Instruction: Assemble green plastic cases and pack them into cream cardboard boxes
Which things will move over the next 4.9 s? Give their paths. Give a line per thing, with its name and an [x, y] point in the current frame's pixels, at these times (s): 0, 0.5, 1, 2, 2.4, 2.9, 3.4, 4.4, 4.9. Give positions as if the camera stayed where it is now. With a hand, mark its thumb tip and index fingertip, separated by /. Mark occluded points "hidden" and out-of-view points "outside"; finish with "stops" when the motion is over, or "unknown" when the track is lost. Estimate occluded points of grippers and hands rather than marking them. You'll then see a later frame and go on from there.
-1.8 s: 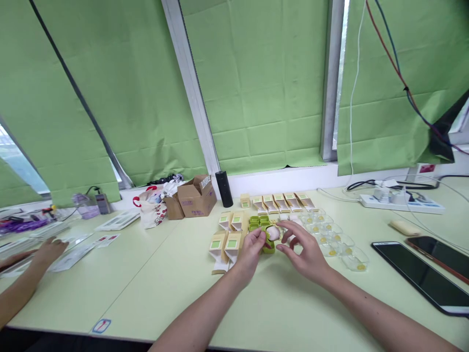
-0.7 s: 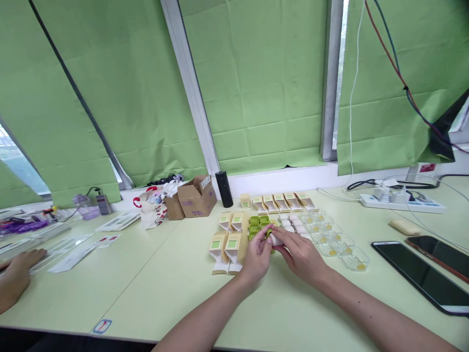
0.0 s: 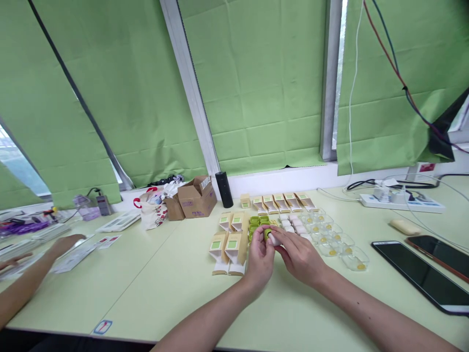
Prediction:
green plastic case lid with white insert: [270, 236] [270, 236] [270, 236] [274, 231] [272, 231] [274, 235] [272, 236] [260, 226] [261, 226]
clear plastic case with yellow sticker: [355, 260] [355, 260] [355, 260] [355, 260] [355, 260] [355, 260] [355, 260] [356, 260] [323, 264]
left hand: [273, 236]/[271, 228] [279, 241]/[273, 225] [278, 238]/[274, 227] [267, 233]/[265, 222] [266, 238]/[264, 224] [266, 244]/[276, 229] [267, 243]/[273, 227] [258, 225]/[263, 238] [260, 226]/[264, 236]
right hand: [279, 244]/[269, 232] [281, 242]/[270, 228] [280, 242]/[269, 231] [280, 238]/[279, 225] [280, 232]/[281, 225] [280, 230]/[277, 229] [282, 230]/[275, 236] [375, 270]/[368, 264] [338, 269]/[333, 274]

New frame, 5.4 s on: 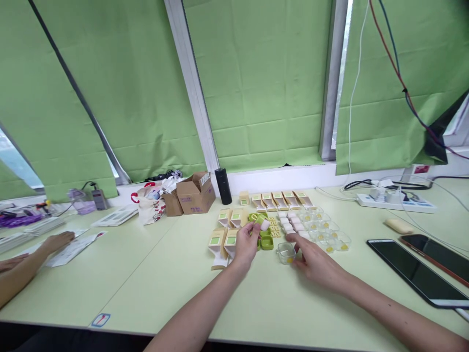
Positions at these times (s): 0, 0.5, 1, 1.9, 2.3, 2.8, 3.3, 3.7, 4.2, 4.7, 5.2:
green plastic case lid with white insert: [260, 222] [256, 220] [257, 220] [258, 222] [259, 222] [262, 224] [265, 226] [266, 227] [268, 225] [269, 227] [273, 223]
clear plastic case with yellow sticker: [287, 252] [280, 221] [279, 222] [270, 229] [268, 230] [268, 232] [266, 235] [267, 235] [268, 233] [270, 233] [274, 228]
right hand: [299, 262]/[286, 244] [285, 217]/[281, 212] [283, 220]/[280, 216] [273, 236]/[275, 223] [274, 234]/[275, 224] [274, 233]/[274, 225] [271, 238]/[272, 224] [270, 238]/[271, 223] [272, 234]/[274, 220] [273, 233]/[272, 223] [281, 226]/[276, 218]

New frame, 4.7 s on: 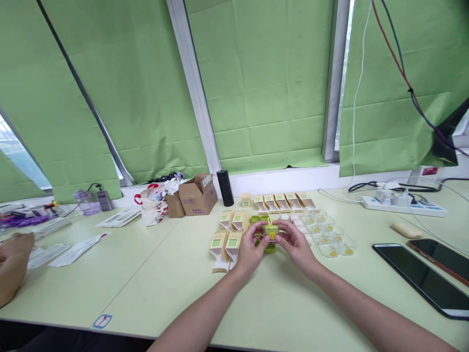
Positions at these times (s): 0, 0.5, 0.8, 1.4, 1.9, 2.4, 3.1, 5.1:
green plastic case lid with white insert: [271, 230] [275, 226] [278, 226] [274, 227] [271, 230] [271, 234] [284, 255] [285, 255]
clear plastic case with yellow sticker: [272, 236] [277, 231] [280, 230] [279, 229] [276, 232] [278, 235] [285, 263] [285, 264]
left hand: [272, 236]/[267, 224] [271, 235]/[265, 221] [271, 236]/[268, 225] [272, 236]/[265, 222] [276, 239]/[267, 221] [278, 243]/[273, 226] [291, 271]/[287, 251] unknown
right hand: [275, 236]/[274, 226] [283, 229]/[279, 221] [284, 230]/[279, 221] [284, 229]/[281, 220] [279, 237]/[281, 219] [293, 222]/[294, 215] [292, 221]/[293, 217] [291, 222]/[290, 219]

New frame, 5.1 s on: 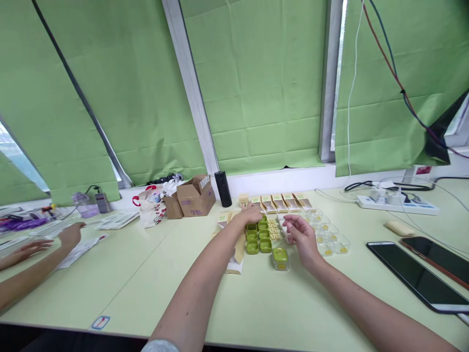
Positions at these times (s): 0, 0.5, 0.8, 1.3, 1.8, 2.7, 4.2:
cream cardboard box with green label: hidden [251, 199] [249, 187] [268, 206] [279, 214] [272, 226] [250, 217]
right hand: [285, 222]/[285, 220] [284, 222]/[285, 220] [285, 221]/[285, 218] [278, 218]/[277, 214] [280, 217]/[280, 214] [279, 234]/[275, 211] [284, 228]/[278, 216]

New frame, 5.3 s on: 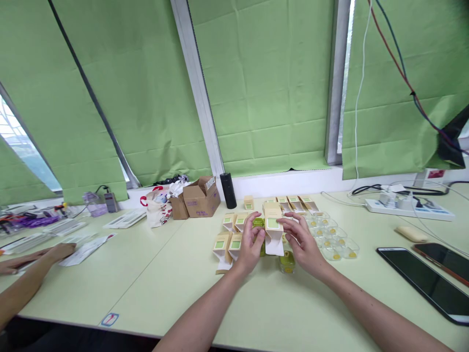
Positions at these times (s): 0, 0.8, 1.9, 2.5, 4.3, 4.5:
left hand: [264, 230]/[260, 215] [270, 234]/[267, 220] [271, 233]/[268, 222] [272, 235]/[269, 222] [270, 235]/[264, 221] [270, 234]/[264, 221]

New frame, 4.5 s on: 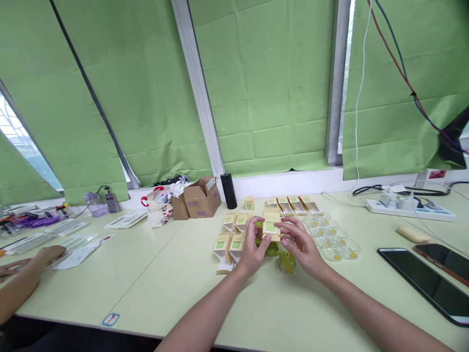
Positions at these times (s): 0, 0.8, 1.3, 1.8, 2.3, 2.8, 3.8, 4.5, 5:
green plastic case lid with white insert: [287, 258] [287, 258] [287, 258] [287, 258] [287, 258] [287, 258] [287, 258] [296, 251] [296, 250]
clear plastic case with yellow sticker: [287, 267] [287, 267] [287, 267] [287, 267] [287, 267] [287, 267] [287, 267] [297, 260] [297, 259]
cream cardboard box with green label: [272, 227] [272, 226] [272, 226] [272, 226] [271, 224] [272, 218] [263, 229] [280, 249] [280, 262]
left hand: [270, 235]/[264, 222] [274, 238]/[269, 221] [274, 236]/[269, 223] [273, 235]/[268, 224] [273, 236]/[268, 222] [269, 233]/[264, 218] [267, 230]/[255, 214] [282, 258]/[273, 231] [283, 275]/[276, 247]
right hand: [282, 239]/[276, 227] [280, 237]/[276, 225] [280, 236]/[276, 226] [281, 236]/[276, 227] [280, 237]/[275, 225] [283, 236]/[282, 215] [285, 234]/[284, 232] [298, 256]/[298, 252] [299, 256]/[299, 252]

